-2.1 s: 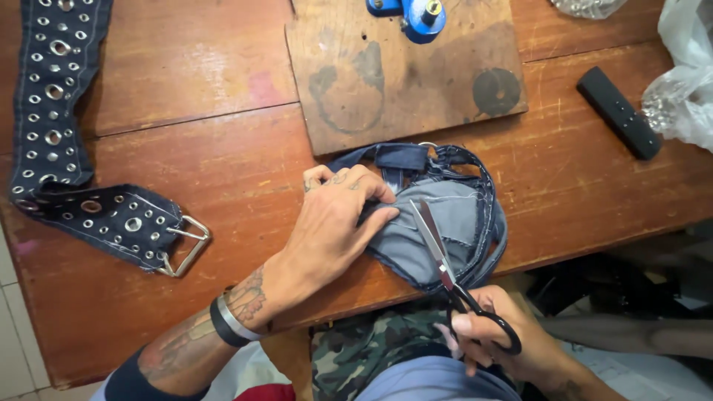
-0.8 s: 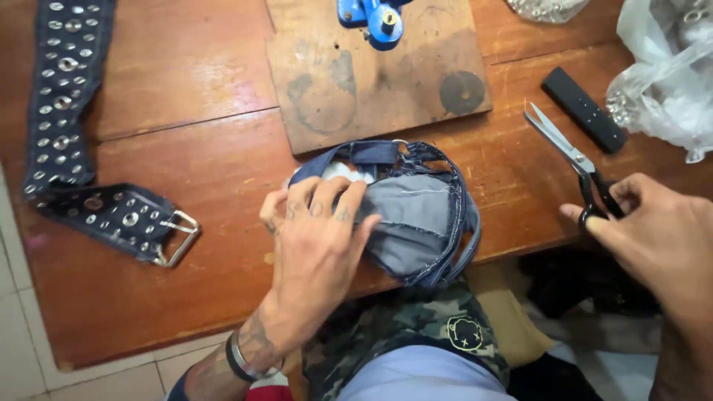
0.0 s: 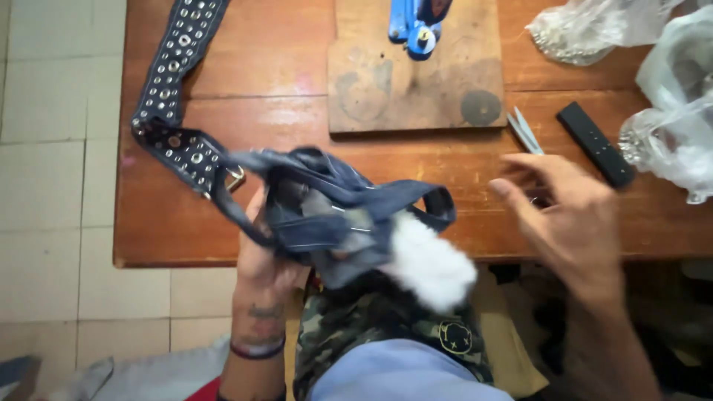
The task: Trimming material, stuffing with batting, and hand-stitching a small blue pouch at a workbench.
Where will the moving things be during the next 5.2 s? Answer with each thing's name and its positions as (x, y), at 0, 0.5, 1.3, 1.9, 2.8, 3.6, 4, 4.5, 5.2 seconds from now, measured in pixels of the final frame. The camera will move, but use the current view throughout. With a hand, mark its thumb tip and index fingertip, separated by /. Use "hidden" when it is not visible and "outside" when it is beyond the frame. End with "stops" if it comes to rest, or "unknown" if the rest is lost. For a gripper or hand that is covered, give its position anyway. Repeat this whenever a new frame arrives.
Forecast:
blue denim pouch with straps: (334, 217) (343, 196) (393, 186) (390, 206) (411, 279) (385, 201) (376, 209) (397, 260) (378, 209)
white fluffy batting strip: (429, 262) (419, 181) (325, 158) (314, 186) (345, 253) (299, 177) (277, 174) (322, 223) (294, 156)
left hand: (272, 180)/(307, 164) (235, 196)/(226, 178) (313, 141)/(326, 139) (341, 198)/(341, 194) (336, 215)/(340, 195) (288, 171)/(203, 160) (357, 194)/(343, 185) (363, 238)/(340, 236) (342, 169)/(321, 133)
right hand: (491, 188)/(506, 164) (448, 176)/(448, 164) (389, 179)/(395, 148) (368, 192)/(367, 185) (436, 200)/(422, 217) (456, 189)/(479, 178) (370, 192)/(379, 180) (413, 235)/(432, 238) (404, 214)/(393, 209)

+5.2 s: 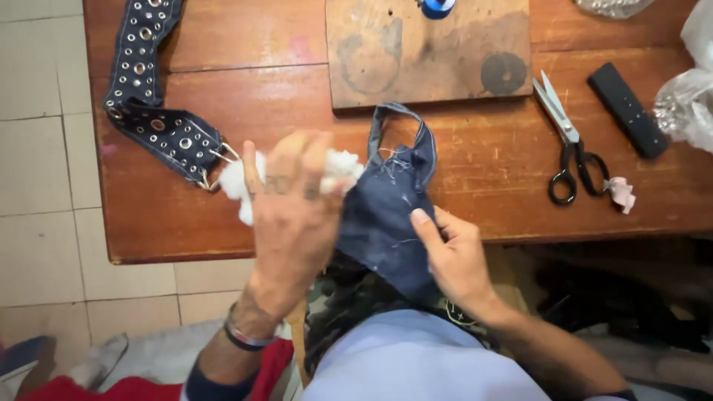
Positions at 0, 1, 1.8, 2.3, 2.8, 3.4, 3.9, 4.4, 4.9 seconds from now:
blue denim pouch with straps: (390, 217) (394, 247) (438, 290) (452, 235) (437, 232) (386, 220) (379, 206) (378, 196) (379, 199)
white fluffy batting strip: (295, 176) (296, 208) (316, 287) (254, 78) (213, 37) stops
left hand: (350, 180)/(325, 142) (377, 214)/(370, 184) (316, 278)/(320, 266) (274, 55)/(260, 48) (344, 173)/(330, 129) (351, 180)/(350, 167) (349, 149)/(347, 142) (168, 151)/(160, 146) (390, 242)/(390, 198)
right hand: (418, 219)/(405, 210) (399, 218)/(401, 199) (485, 287)/(498, 284) (488, 219)/(485, 213) (477, 190)/(468, 191) (627, 116)/(600, 132) (386, 223)/(386, 192) (396, 224)/(394, 196) (417, 180)/(425, 154)

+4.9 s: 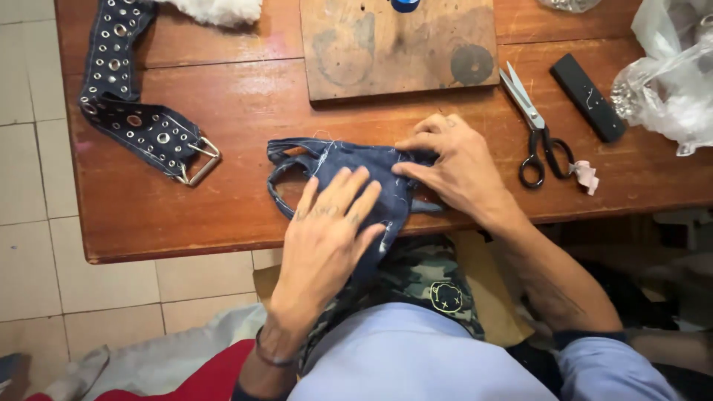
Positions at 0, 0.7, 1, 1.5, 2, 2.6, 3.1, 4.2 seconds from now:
blue denim pouch with straps: (362, 189) (384, 195) (395, 234) (367, 227) (352, 190) (359, 195) (359, 195) (367, 209)
left hand: (375, 230)/(373, 186) (378, 197)/(368, 128) (372, 204)/(381, 183) (335, 183)/(322, 163) (296, 160)/(281, 151) (326, 189)/(310, 144) (357, 208)/(322, 146) (357, 170)/(325, 139)
right hand: (398, 170)/(404, 144) (420, 192)/(434, 177) (441, 202)/(430, 188) (412, 195)/(412, 197) (499, 172)/(506, 178) (399, 198)/(446, 137) (434, 195)/(490, 140) (380, 168)/(399, 115)

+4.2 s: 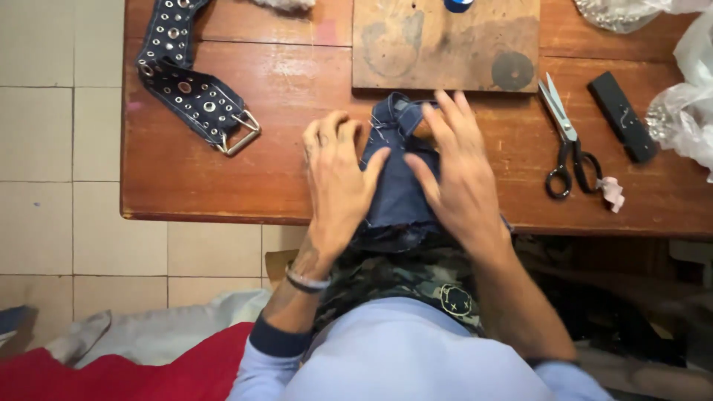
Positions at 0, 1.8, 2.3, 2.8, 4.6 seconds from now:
blue denim pouch with straps: (399, 184) (386, 209) (386, 209) (386, 209) (396, 233)
right hand: (409, 151)/(436, 99) outside unknown

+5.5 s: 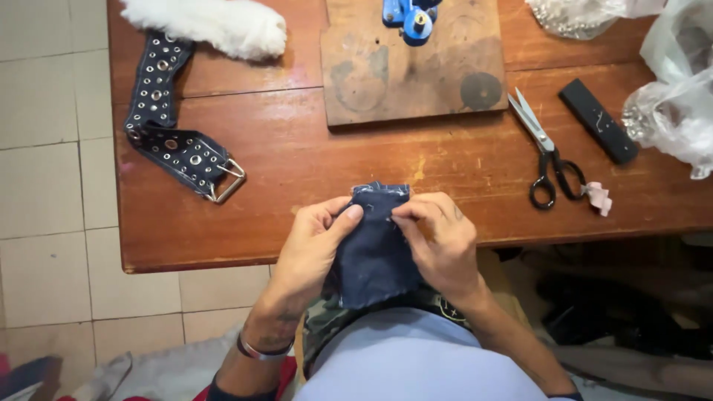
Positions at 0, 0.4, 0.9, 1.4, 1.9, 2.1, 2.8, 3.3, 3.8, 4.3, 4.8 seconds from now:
blue denim pouch with straps: (373, 247) (375, 246) (388, 254) (385, 263) (388, 259) (395, 260) (391, 266) (399, 295) (420, 287) (398, 276) (388, 245)
left hand: (358, 210)/(378, 206) (348, 205)/(372, 203) (356, 215)/(378, 210) (368, 226)/(386, 221) (357, 225)/(375, 215) (379, 243)/(390, 223) (387, 261)/(403, 236) (416, 286)/(429, 272) (422, 303)/(444, 273) (391, 270)/(405, 253) (380, 258)/(389, 230)
right hand: (397, 217)/(400, 210) (401, 228)/(415, 221) (521, 193)/(520, 203) (405, 235)/(403, 225) (507, 190)/(509, 197) (462, 203)/(476, 198) (706, 172)/(676, 182) (421, 267)/(415, 248) (479, 250)/(502, 221) (426, 254)/(427, 226) (563, 175)/(543, 183)

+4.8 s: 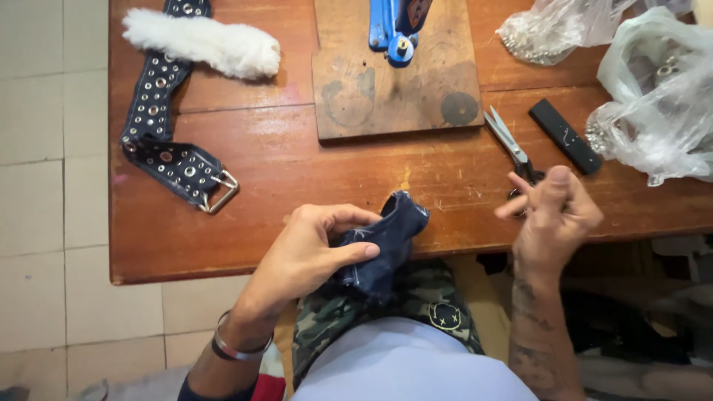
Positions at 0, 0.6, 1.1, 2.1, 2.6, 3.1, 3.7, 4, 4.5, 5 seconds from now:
blue denim pouch with straps: (381, 247) (381, 264) (388, 255) (383, 250) (391, 239) (387, 250) (390, 257) (417, 249) (372, 212) (389, 191)
left hand: (375, 255)/(383, 230) (391, 279)/(391, 199) (382, 253)/(378, 228) (375, 236)/(376, 213) (365, 219)/(366, 203) (329, 200)/(330, 196) (364, 223)/(355, 220) (209, 197)/(221, 197) (361, 230)/(365, 225) (389, 219)/(390, 212)
right hand: (537, 174)/(520, 183) (390, 242)/(392, 233) (438, 230)/(440, 225) (397, 217)/(403, 213) (494, 191)/(492, 203) (395, 202)/(389, 204) (413, 200)/(419, 199) (451, 163)/(447, 164) (406, 134)/(415, 119) (425, 214)/(428, 201)

